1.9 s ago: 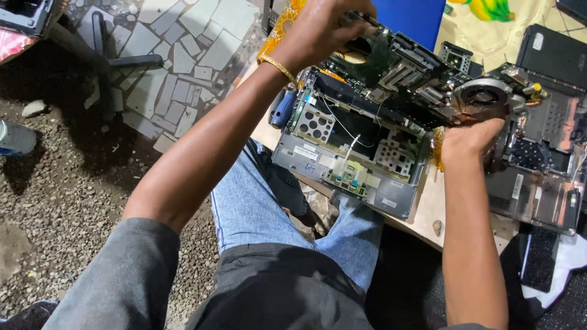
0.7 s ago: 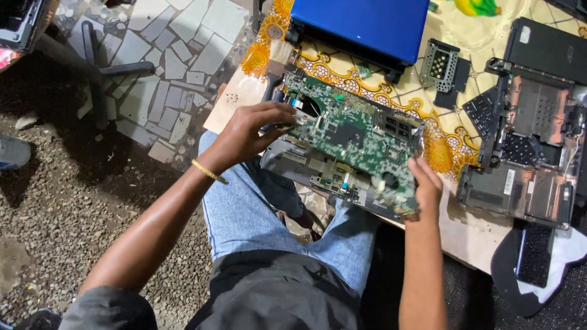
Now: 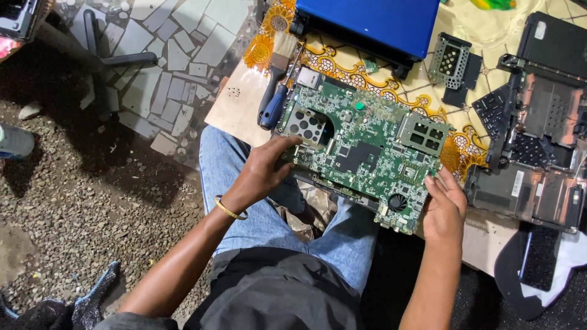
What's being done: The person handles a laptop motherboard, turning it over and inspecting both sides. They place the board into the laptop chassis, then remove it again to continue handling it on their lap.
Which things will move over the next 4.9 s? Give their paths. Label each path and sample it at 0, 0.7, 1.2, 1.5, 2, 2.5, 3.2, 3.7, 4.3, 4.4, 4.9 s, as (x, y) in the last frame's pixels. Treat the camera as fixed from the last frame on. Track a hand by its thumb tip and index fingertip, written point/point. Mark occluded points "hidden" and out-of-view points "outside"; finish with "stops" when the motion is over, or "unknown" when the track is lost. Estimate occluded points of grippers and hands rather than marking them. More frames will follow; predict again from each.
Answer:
left hand: (294, 166)/(303, 139) (295, 165)/(302, 147) (288, 159)/(293, 143) (287, 157)/(293, 143) (289, 157)/(294, 143) (289, 157)/(294, 142) (287, 156)/(291, 143) (287, 156)/(290, 142) (288, 150)/(293, 137) (288, 152)/(293, 138) (284, 154)/(290, 141)
right hand: (429, 184)/(439, 166) (424, 191)/(436, 174) (420, 182)/(432, 165) (419, 178)/(431, 161) (424, 172)/(437, 156) (422, 173)/(435, 156) (416, 171)/(427, 154) (416, 172)/(427, 157) (419, 165)/(433, 148) (417, 165)/(433, 145) (412, 171)/(430, 152)

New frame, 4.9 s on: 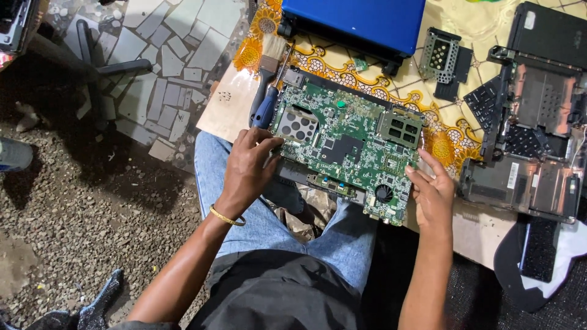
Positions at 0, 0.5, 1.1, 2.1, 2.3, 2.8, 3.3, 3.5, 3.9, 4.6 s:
green laptop motherboard: (349, 144) (348, 145) (351, 145) (352, 142) (356, 139) (382, 125) (395, 114) (404, 69) (414, 78) (430, 109)
left hand: (277, 156)/(282, 142) (276, 156)/(280, 143) (281, 160)/(281, 143) (281, 150)/(292, 137) (286, 138)/(297, 130) (308, 106)/(313, 105) (394, 93)/(391, 90) (452, 186)/(444, 176) (482, 172)/(491, 190) (434, 242)/(463, 212)
right hand: (406, 167)/(423, 147) (406, 169)/(421, 157) (438, 183)/(443, 174) (408, 190)/(416, 184) (420, 186)/(427, 180) (489, 174)/(496, 175) (430, 201)/(424, 174) (413, 167)/(401, 160) (391, 165)/(380, 159) (373, 164)/(365, 159)

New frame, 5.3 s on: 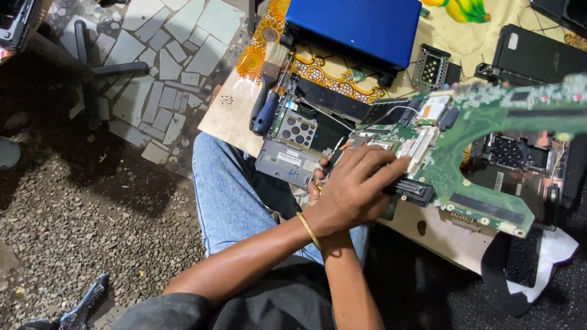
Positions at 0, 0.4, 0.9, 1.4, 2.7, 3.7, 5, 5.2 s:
green laptop motherboard: (431, 142) (429, 131) (401, 118) (380, 142) (352, 147) (346, 146) stops
left hand: (388, 187)/(408, 160) (379, 175)/(395, 149) (366, 122)/(362, 107) (377, 86)/(377, 78) (290, 155)/(285, 146) (283, 154)/(279, 146) (285, 161)/(278, 147) (285, 162)/(280, 147)
right hand: (351, 171)/(343, 166) (351, 181)/(341, 175) (446, 182)/(449, 170) (429, 163)/(445, 174) (377, 187)/(382, 194) (369, 185)/(372, 198) (421, 213)/(422, 211) (404, 199)/(416, 192)

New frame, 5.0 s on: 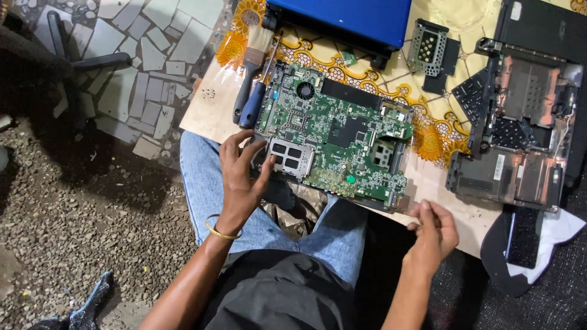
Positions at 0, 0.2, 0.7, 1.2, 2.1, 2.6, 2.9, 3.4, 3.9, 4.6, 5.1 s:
green laptop motherboard: (338, 140) (338, 141) (332, 140) (339, 136) (333, 135) (334, 138) (333, 140) (342, 139) (375, 108) (363, 75) (354, 134)
left hand: (274, 158)/(267, 142) (275, 158)/(269, 143) (261, 151)/(261, 136) (265, 152)/(268, 138) (261, 150)/(262, 134) (251, 156)/(262, 141) (247, 156)/(263, 134) (276, 145)/(270, 120) (291, 116)/(285, 90) (280, 63)/(274, 42) (313, 33)/(331, 18)
right hand: (420, 203)/(420, 201) (402, 189)/(414, 181) (381, 189)/(398, 184) (406, 182)/(421, 175) (390, 183)/(403, 177) (390, 185)/(402, 179) (391, 181)/(400, 174) (400, 168)/(407, 169) (460, 150)/(449, 152) (427, 118)/(422, 112) (465, 98)/(460, 86)

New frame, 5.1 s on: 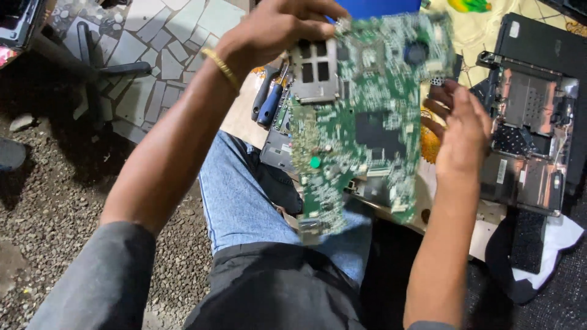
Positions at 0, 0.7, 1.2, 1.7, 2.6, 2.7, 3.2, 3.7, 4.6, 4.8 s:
green laptop motherboard: (362, 124) (377, 156) (383, 175) (392, 167) (386, 164) (391, 166) (403, 122) (386, 104) (363, 33) (359, 15)
left hand: (329, 32)/(345, 20) (290, 79)/(285, 77) (325, 92)/(329, 93) (303, 107)/(327, 99) (287, 144)/(304, 118) (290, 143)/(306, 122) (285, 133)/(289, 137) (286, 122)/(289, 119) (301, 72)/(291, 73) (280, 61)/(287, 57)
right hand: (462, 93)/(459, 87) (444, 168)/(443, 176) (455, 203)/(447, 211) (462, 202)/(453, 209) (468, 201)/(464, 201) (477, 201)/(473, 196) (486, 152)/(518, 142) (467, 115)/(483, 111) outside (435, 44)/(425, 53)

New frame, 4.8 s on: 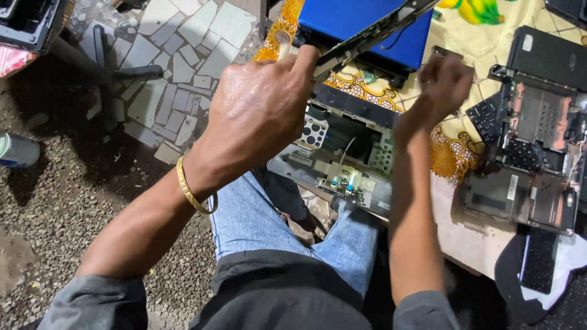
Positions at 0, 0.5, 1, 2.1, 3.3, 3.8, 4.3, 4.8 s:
green laptop motherboard: (376, 32) (418, 61) (371, 13) (327, 46) (401, 56) (380, 128) (394, 135) (350, 163)
left hand: (295, 75)/(302, 70) (319, 80)/(344, 55) (327, 41)/(323, 32) (303, 87)/(297, 74) (317, 104)/(320, 81) (328, 93)/(336, 84) (326, 184)/(317, 183) (280, 116)/(278, 94)
right hand: (451, 59)/(440, 68) (356, 73)/(366, 53) (348, 107)/(348, 103) (346, 119)/(348, 114) (447, 102)/(431, 87) (435, 155)/(441, 145) (383, 219)/(383, 207) (451, 215)/(440, 190)

